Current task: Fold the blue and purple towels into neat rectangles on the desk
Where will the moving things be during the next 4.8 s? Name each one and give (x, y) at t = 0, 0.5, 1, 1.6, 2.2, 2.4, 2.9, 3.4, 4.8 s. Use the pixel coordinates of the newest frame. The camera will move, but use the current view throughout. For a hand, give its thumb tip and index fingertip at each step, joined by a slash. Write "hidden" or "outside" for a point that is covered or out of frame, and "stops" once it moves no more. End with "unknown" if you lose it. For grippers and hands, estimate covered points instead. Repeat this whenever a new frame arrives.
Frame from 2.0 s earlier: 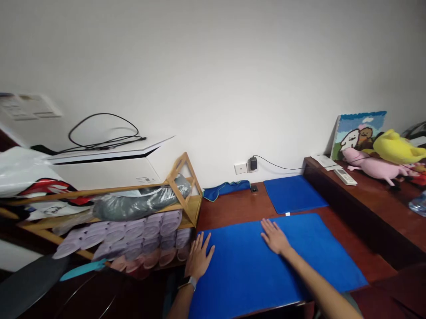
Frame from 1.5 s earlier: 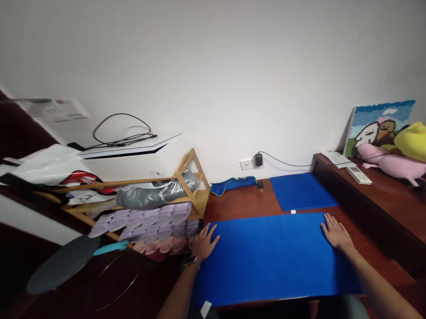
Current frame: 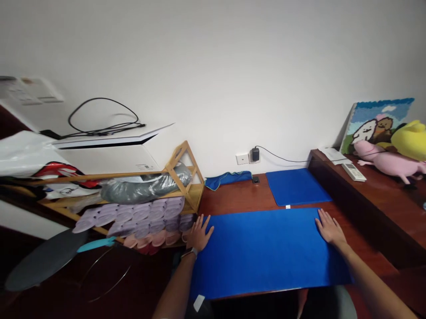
large blue towel: (268, 251) (268, 251) (268, 251) (268, 251) (268, 251) (266, 244) (262, 241) (267, 246) (225, 262)
left hand: (212, 226)/(209, 215) (212, 227)/(209, 216) (210, 226)/(208, 215) (209, 226)/(207, 215) (209, 225)/(207, 215) (208, 225)/(207, 214) (322, 267)/(322, 260) unknown
right hand: (316, 219)/(318, 210) (258, 221)/(257, 210) (270, 221)/(270, 210) (312, 217)/(315, 208) (318, 209)/(316, 205) (318, 209)/(315, 207) stops

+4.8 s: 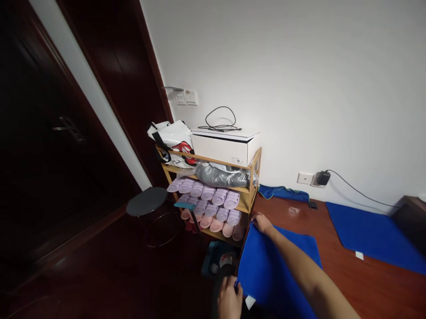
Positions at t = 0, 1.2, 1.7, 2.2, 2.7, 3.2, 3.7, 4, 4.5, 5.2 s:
large blue towel: (280, 270) outside (357, 290) (304, 271) stops
left hand: (235, 284)/(239, 282) (389, 315)/(369, 308) (312, 288)/(303, 281) (263, 284)/(265, 285) (270, 270)/(270, 267) (329, 256)/(325, 243) (291, 237)/(286, 224) (275, 230)/(271, 218) (275, 230)/(273, 217) (291, 237)/(285, 224)

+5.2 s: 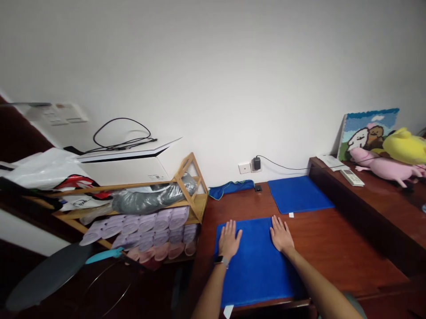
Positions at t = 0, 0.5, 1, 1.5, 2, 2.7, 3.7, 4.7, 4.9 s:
left hand: (241, 231)/(236, 221) (227, 232)/(222, 222) (225, 231)/(221, 220) (277, 246)/(273, 231) (226, 247)/(221, 234) (251, 250)/(248, 233) (225, 267)/(218, 250) (223, 275)/(218, 256) (224, 275)/(219, 256)
right hand: (271, 228)/(272, 217) (272, 227)/(274, 217) (275, 240)/(276, 228) (276, 242)/(276, 229) (276, 241)/(277, 229) (278, 256)/(279, 240) (282, 273)/(284, 254) stops

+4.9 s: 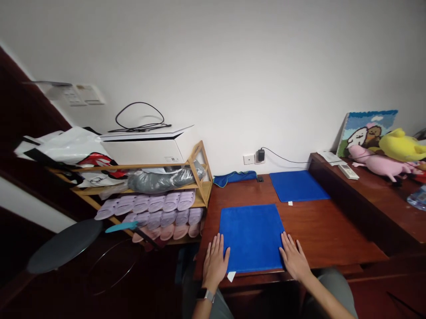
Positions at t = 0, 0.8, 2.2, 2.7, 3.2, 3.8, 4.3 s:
left hand: (228, 249)/(223, 233) (235, 239)/(232, 224) (229, 216)/(226, 205) (268, 214)/(266, 204) (227, 214)/(225, 206) (228, 213)/(225, 205) (269, 231)/(266, 218)
right hand: (280, 248)/(281, 234) (269, 216)/(272, 207) (269, 214)/(271, 205) (270, 214)/(271, 205) (270, 213)/(271, 204) (274, 228)/(275, 218) (274, 229)/(275, 218)

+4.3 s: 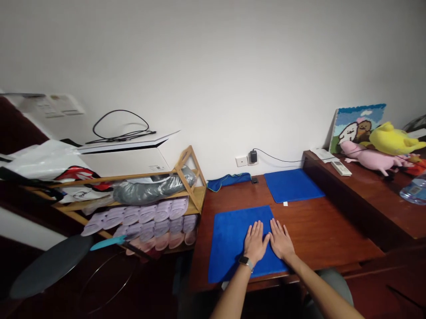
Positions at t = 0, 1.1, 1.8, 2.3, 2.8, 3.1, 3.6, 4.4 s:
left hand: (265, 235)/(261, 222) (261, 241)/(258, 225) (223, 256)/(217, 241) (221, 255)/(215, 241) (268, 234)/(265, 221) (234, 229)/(230, 218) (231, 229)/(227, 218) (237, 219)/(235, 209)
right hand: (270, 233)/(270, 221) (274, 247)/(274, 232) (273, 247)/(274, 232) (272, 250)/(274, 235) (272, 249)/(273, 235) (272, 249)/(273, 235) (261, 215)/(263, 206) (261, 216)/(264, 206)

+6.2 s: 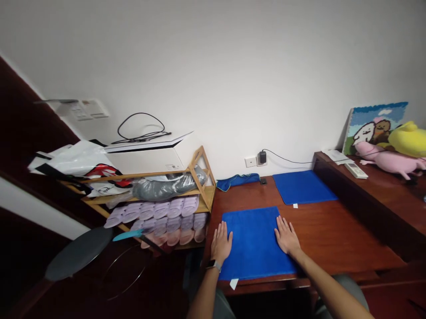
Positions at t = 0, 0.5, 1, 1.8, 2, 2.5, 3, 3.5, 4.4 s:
left hand: (229, 233)/(225, 221) (230, 231)/(225, 221) (272, 245)/(270, 232) (229, 248)/(225, 234) (241, 250)/(238, 235) (245, 257)/(242, 241) (229, 261)/(225, 245) (228, 263)/(224, 248) (232, 220)/(229, 211)
right hand: (275, 228)/(277, 217) (278, 242)/(281, 229) (280, 243)/(281, 229) (280, 253)/(281, 238) (280, 254)/(281, 239) (280, 255)/(281, 238) (280, 249)/(282, 234) (271, 216)/(273, 207) (271, 216)/(273, 207)

